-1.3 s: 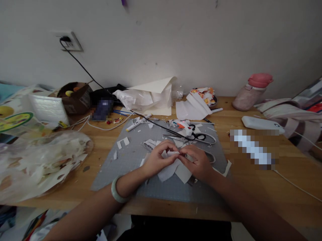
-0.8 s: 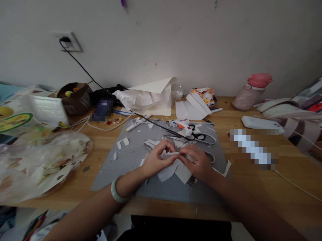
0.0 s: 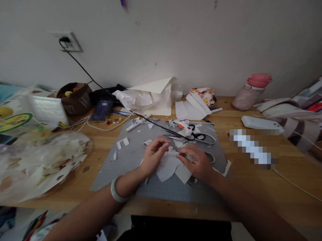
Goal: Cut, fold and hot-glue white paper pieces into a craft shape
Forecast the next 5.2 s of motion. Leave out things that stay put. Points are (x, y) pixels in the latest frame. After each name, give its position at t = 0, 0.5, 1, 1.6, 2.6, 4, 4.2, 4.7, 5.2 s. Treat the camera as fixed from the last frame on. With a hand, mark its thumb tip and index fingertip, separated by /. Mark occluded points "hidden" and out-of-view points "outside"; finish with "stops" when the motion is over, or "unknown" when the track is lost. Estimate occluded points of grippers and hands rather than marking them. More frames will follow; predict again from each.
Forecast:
left hand: (169, 144)/(168, 145) (168, 143)/(170, 152) (173, 151)/(173, 155) (175, 152)/(172, 157) (173, 150)/(174, 153) (169, 141)/(168, 154) (166, 139)/(163, 153) (174, 147)/(177, 149) (177, 153)/(173, 157)
right hand: (178, 156)/(178, 156) (180, 153)/(177, 156) (179, 153)/(174, 155) (178, 154)/(174, 157) (180, 152)/(177, 156) (180, 153)/(177, 158) (180, 154)/(177, 158) (180, 153)/(177, 157) (182, 149)/(179, 150)

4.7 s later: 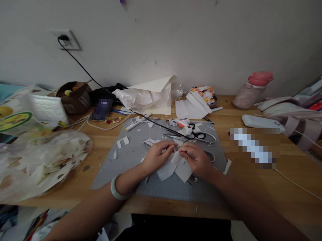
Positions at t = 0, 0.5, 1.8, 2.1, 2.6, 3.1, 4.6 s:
small folded white paper piece: (176, 156) (178, 151) (177, 147) (177, 148) (177, 148) (177, 144) (176, 147)
left hand: (174, 146)/(177, 148) (178, 152)/(173, 156) (177, 148)/(173, 154) (177, 149)/(173, 154) (177, 151)/(174, 152) (184, 175)/(184, 174) (173, 146)/(174, 146)
right hand: (180, 152)/(177, 156) (182, 148)/(179, 149) (179, 150)/(179, 152) (179, 150)/(178, 149) (180, 148)/(180, 148) (182, 146)/(177, 145) (179, 151)/(175, 147)

